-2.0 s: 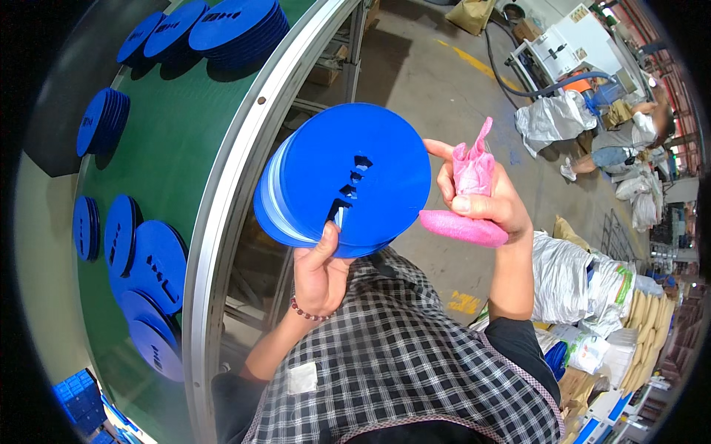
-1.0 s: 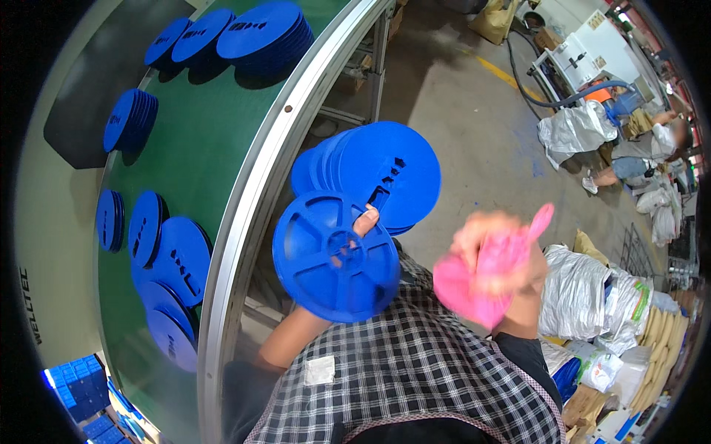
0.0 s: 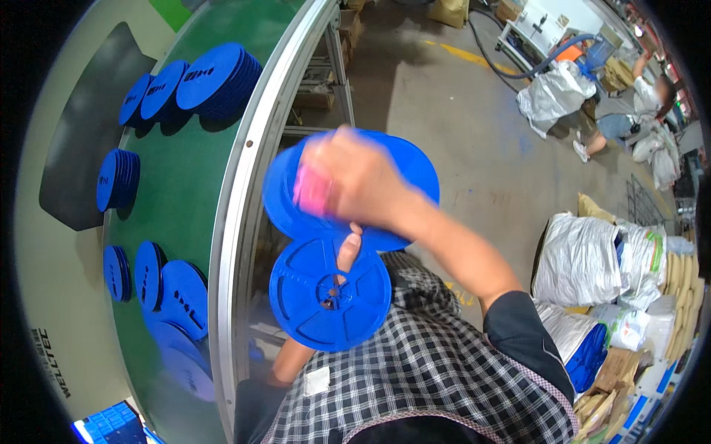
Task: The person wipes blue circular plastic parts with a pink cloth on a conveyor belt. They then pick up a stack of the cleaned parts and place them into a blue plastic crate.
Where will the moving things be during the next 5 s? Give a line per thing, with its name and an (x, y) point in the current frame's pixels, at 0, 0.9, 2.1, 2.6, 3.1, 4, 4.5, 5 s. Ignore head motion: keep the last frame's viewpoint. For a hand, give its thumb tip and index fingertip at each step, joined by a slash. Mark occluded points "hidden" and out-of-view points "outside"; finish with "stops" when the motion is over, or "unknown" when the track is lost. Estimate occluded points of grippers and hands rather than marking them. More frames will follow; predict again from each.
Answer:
pink cloth: (314, 189) (347, 203) (452, 197) (443, 332) (284, 265) (354, 101) (363, 214) (354, 123)
stack of blue plastic discs: (342, 228) (334, 233) (324, 226) (307, 237) (338, 202) (335, 232) (315, 234) (323, 233)
blue plastic disc: hidden hidden hidden (333, 185) (382, 182) (385, 192) (341, 178) (357, 188)
left hand: (348, 240)/(349, 226) (348, 239)/(350, 226) (325, 246)/(327, 234) (337, 241)/(339, 229) (346, 241)/(348, 229) (354, 235)/(356, 225) (343, 240)/(345, 232) (339, 241)/(342, 232)
right hand: (319, 182)/(313, 168) (340, 205)/(343, 190) (440, 214)/(407, 148) (443, 331)/(392, 326) (282, 271)/(256, 240) (348, 102)/(351, 87) (362, 214)/(363, 204) (347, 123)/(349, 107)

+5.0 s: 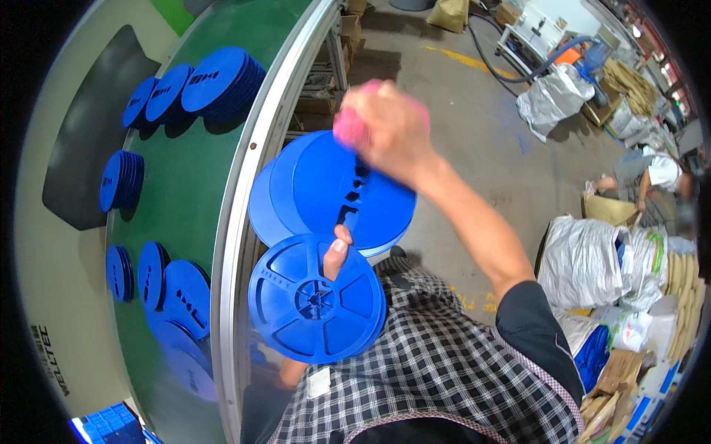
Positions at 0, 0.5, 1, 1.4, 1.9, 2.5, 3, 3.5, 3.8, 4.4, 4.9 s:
pink cloth: (353, 124) (463, 168) (432, 206) (437, 215) (433, 202) (266, 210) (341, 175) (317, 127) (385, 174) (321, 172) (473, 221)
stack of blue plastic discs: (322, 233) (312, 234) (301, 238) (302, 235) (304, 236) (305, 267) (299, 248) (333, 246) (306, 249) (316, 263) (326, 243)
blue plastic disc: (355, 189) (334, 183) (326, 183) (321, 180) (324, 181) (124, 270) stops
left hand: (338, 240)/(341, 232) (327, 246)/(330, 238) (314, 248)/(316, 241) (315, 247)/(319, 241) (326, 238)/(328, 233) (325, 243)/(326, 230) (319, 252)/(321, 238) (346, 230)/(347, 217) (319, 243)/(321, 229) (346, 234)/(345, 219) (340, 237)/(340, 223)
right hand: (346, 124)/(348, 108) (454, 159)/(430, 119) (412, 227)/(403, 148) (417, 240)/(400, 146) (413, 201)/(408, 190) (227, 200)/(226, 166) (337, 175)/(342, 154) (315, 136)/(311, 103) (372, 187)/(379, 158) (315, 183)/(290, 142) (456, 220)/(461, 180)

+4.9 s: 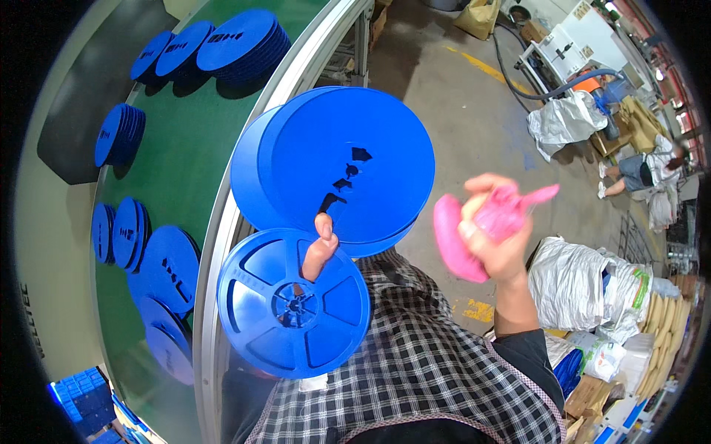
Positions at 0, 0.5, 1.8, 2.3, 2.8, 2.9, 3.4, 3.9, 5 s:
pink cloth: (480, 228) (455, 227) (319, 206) (281, 155) (337, 152) (395, 132) (471, 95) (468, 174) (331, 342)
stack of blue plastic discs: (317, 233) (306, 233) (268, 223) (308, 245) (276, 242) (293, 234) (290, 243) (288, 241) (299, 228)
left hand: (334, 228)/(333, 212) (321, 230)/(328, 210) (302, 217)/(301, 204) (325, 226)/(330, 216) (293, 228)/(302, 219) (293, 229)/(302, 220) (284, 244)/(295, 235) (288, 238)/(300, 230) (325, 225)/(328, 217)
right hand: (463, 224)/(472, 183) (434, 244)/(432, 162) (300, 250)/(274, 219) (289, 134)/(283, 108) (324, 176)/(329, 143) (359, 156)/(373, 128) (456, 72)/(446, 54) (461, 185)/(407, 128) (322, 343)/(310, 328)

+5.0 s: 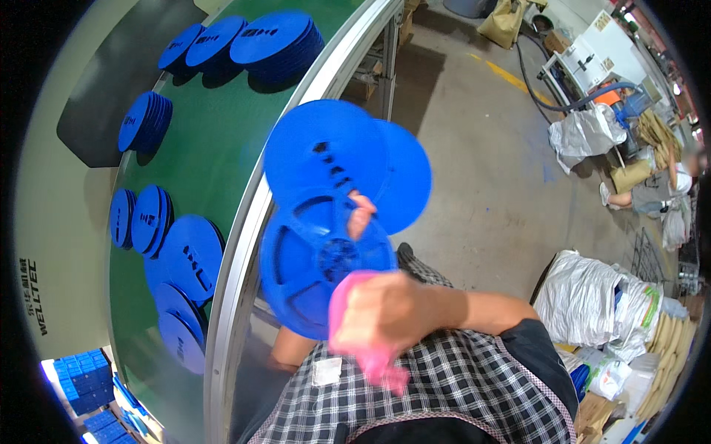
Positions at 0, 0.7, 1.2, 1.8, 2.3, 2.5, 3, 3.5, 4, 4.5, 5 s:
pink cloth: (361, 327) (359, 261) (332, 129) (399, 124) (318, 133) (347, 206) (454, 181) (439, 188) (455, 195) (373, 134) (264, 218)
stack of blue plastic discs: (339, 222) (346, 252) (367, 257) (353, 252) (348, 258) (319, 258) (305, 253) (304, 257) (326, 254) (300, 271) (302, 280)
blue plastic disc: (325, 159) (347, 169) (385, 195) (360, 185) (364, 198) (330, 170) (335, 176) (342, 177) (359, 170) (265, 109) (171, 206)
left hand: (364, 221)/(367, 215) (382, 217)/(379, 211) (396, 235)/(390, 228) (350, 252)/(346, 245) (398, 221)/(390, 215) (370, 221)/(363, 216) (350, 241)/(345, 232) (343, 240)/(338, 241) (346, 246)/(341, 241) (327, 252)/(322, 243) (294, 247)/(284, 239)
right hand: (352, 328)/(343, 312) (334, 251)/(336, 231) (316, 145)/(311, 125) (385, 142)/(390, 118) (326, 142)/(321, 113) (340, 224)/(329, 193) (434, 181)/(400, 143) (409, 168)/(420, 177) (426, 174)/(440, 185) (340, 125)/(341, 134) (270, 192)/(246, 158)

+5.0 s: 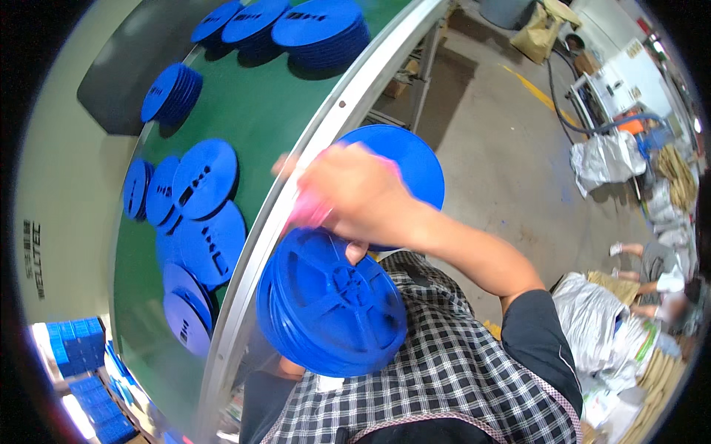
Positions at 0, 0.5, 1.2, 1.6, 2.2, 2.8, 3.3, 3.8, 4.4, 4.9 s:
pink cloth: (314, 205) (368, 112) (395, 229) (517, 139) (472, 80) (376, 187) (415, 186) (292, 101) (300, 100) (289, 107)
stack of blue plastic discs: (342, 272) (350, 264) (328, 266) (330, 274) (353, 287) (361, 275) (379, 269) (204, 284) (159, 183) (161, 210)
short stack of blue plastic discs: (172, 94) (172, 94) (172, 94) (172, 94) (172, 94) (172, 94) (172, 94) (172, 94) (172, 94) (111, 181)
left hand: (339, 238)/(330, 229) (362, 226)/(346, 214) (367, 241)/(345, 223) (359, 246)/(334, 228) (359, 236)/(366, 234) (370, 228)/(374, 219) (388, 206)/(380, 194) (166, 248)/(174, 217) (141, 202)/(144, 210) (147, 217)/(150, 221)
right hand: (323, 179)/(306, 141) (358, 133)/(355, 106) (390, 229)/(390, 214) (508, 118)/(527, 102) (459, 70)/(467, 53) (364, 217)/(362, 186) (396, 205)/(397, 184) (273, 92)/(271, 67) (283, 93)/(281, 76) (277, 102)/(274, 84)

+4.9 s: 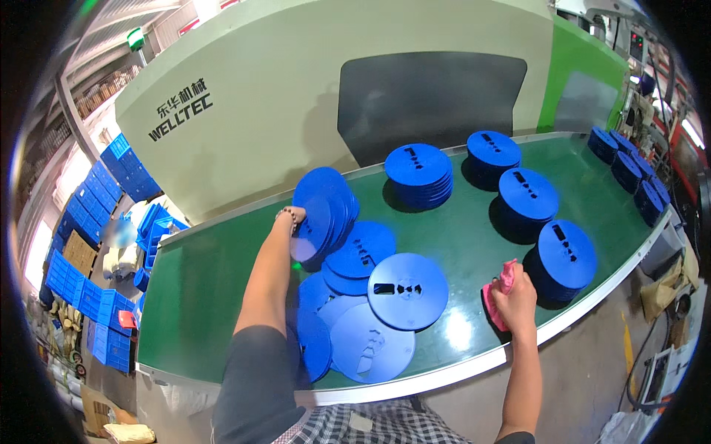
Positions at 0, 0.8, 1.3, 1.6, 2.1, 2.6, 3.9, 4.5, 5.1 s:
pink cloth: (499, 294) (520, 286) (187, 335) (188, 334) (177, 339) (177, 339) (177, 339) (177, 339) hidden
stack of blue plastic discs: (314, 225) (150, 370) outside outside outside (149, 435) (116, 311) (131, 281) (141, 247)
short stack of blue plastic discs: (333, 202) (127, 358) outside outside outside (160, 438) (110, 305) (132, 280) (148, 256)
left hand: (299, 217)/(298, 221) (124, 365)/(119, 348) outside outside outside (147, 439)/(144, 439) (117, 313)/(120, 315) (127, 284)/(129, 284) (137, 249)/(139, 250)
right hand: (497, 285)/(507, 271) (509, 283)/(507, 267) (181, 324)/(183, 310) (184, 328)/(181, 311) (111, 341)/(105, 328) (122, 358)/(123, 349) (110, 307)/(115, 310) (128, 283)/(135, 282) (137, 254)/(141, 248)

